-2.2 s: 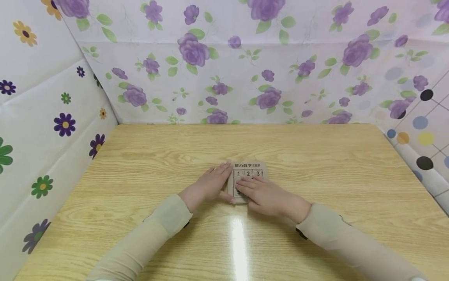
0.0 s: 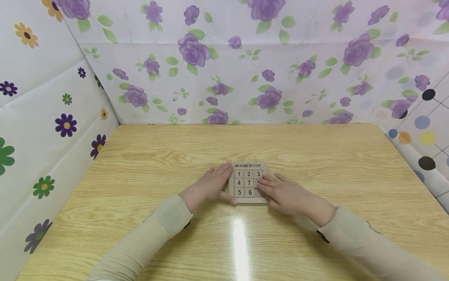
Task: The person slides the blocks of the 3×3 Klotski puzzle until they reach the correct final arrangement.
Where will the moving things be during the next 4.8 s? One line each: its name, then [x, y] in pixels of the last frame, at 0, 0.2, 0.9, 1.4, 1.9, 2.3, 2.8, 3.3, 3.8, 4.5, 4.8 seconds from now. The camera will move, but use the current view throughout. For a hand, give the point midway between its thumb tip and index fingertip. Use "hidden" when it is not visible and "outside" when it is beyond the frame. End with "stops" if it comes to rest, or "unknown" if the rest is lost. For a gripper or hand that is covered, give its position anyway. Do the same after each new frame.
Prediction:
wooden number tile 4: [239, 183] [239, 183] [239, 183] [239, 183] [239, 183] [239, 183] [239, 183] [239, 186] [239, 192] stops
wooden number tile 5: [239, 192] [239, 192] [239, 192] [239, 192] [239, 192] [245, 192] [249, 192] stops
wooden number tile 6: [250, 192] [250, 192] [250, 192] [250, 193] [249, 184] [249, 183] [249, 183] [249, 183] [249, 183] [239, 182] [239, 182]
wooden number tile 7: [249, 183] [249, 183] [254, 183] [259, 183] stops
wooden number tile 8: [259, 183] [259, 191] stops
right hand: [259, 190] [260, 196] [254, 190] [253, 199] [247, 193] [245, 200] [249, 196] [243, 195] [248, 192] [245, 193] [253, 198]

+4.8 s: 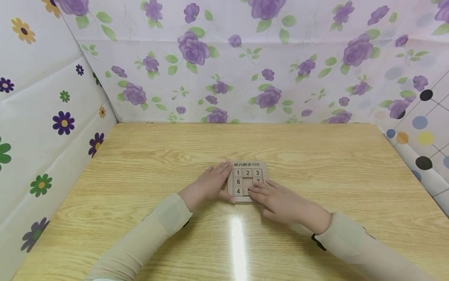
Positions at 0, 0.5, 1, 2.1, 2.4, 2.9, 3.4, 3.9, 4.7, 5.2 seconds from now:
wooden number tile 5: [248, 190] [248, 182] [248, 182] [248, 182] [248, 182] [256, 181] stops
wooden number tile 7: [258, 182] [258, 182] [258, 182] [259, 191] [259, 191] [259, 191] hidden hidden hidden hidden
wooden number tile 8: [258, 192] [258, 192] [255, 191] [249, 191] [249, 191] [249, 191] [249, 191] [249, 190] [249, 190] [248, 181]
right hand: [252, 197] [254, 191] [256, 198] [259, 199] [254, 192] [257, 188] [256, 195] [252, 196] [251, 198] [250, 191]

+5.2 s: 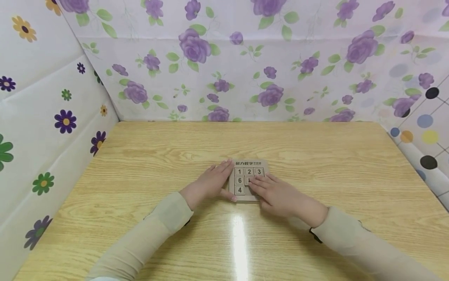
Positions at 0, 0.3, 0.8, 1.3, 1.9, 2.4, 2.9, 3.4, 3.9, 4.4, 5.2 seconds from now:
wooden number tile 4: [240, 190] [240, 190] [240, 190] [240, 190] [240, 190] [240, 190] [240, 190] [240, 190] [240, 189] [240, 181] [240, 180]
wooden number tile 5: [260, 181] [260, 181] [260, 181] [260, 182] [260, 190] [260, 190] hidden hidden hidden hidden hidden
wooden number tile 6: [240, 180] [240, 180] [240, 180] [240, 180] [240, 180] [240, 180] [240, 180] [250, 180] stops
wooden number tile 7: hidden [260, 190] [250, 190] [250, 190] [250, 190] [250, 190] [250, 190] [250, 190] hidden hidden [240, 190]
wooden number tile 8: [250, 180] [250, 181] [250, 181] [250, 181] [250, 181] [256, 180] [258, 180] stops
right hand: [252, 190] [261, 195] [252, 197] [260, 190] [257, 194] [257, 188] [246, 186] [251, 187] [243, 197] [243, 189] [243, 198]

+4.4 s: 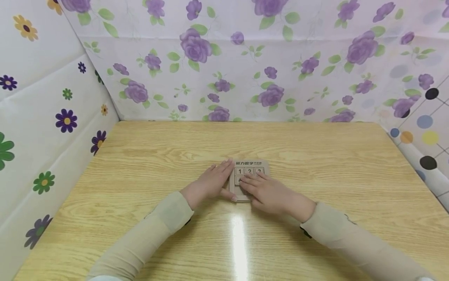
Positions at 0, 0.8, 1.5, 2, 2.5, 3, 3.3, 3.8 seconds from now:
wooden number tile 5: hidden hidden [260, 190] [251, 189] stops
wooden number tile 6: [250, 180] [250, 180] [250, 180] [250, 180] [250, 180] [250, 180] [256, 180] [261, 181]
wooden number tile 8: [260, 180] [260, 180] [260, 180] [260, 180] [261, 189] [261, 190] [260, 190] hidden
right hand: [243, 188] [243, 198] [264, 196] [256, 192] [261, 196] [251, 187] [256, 186] [256, 195]

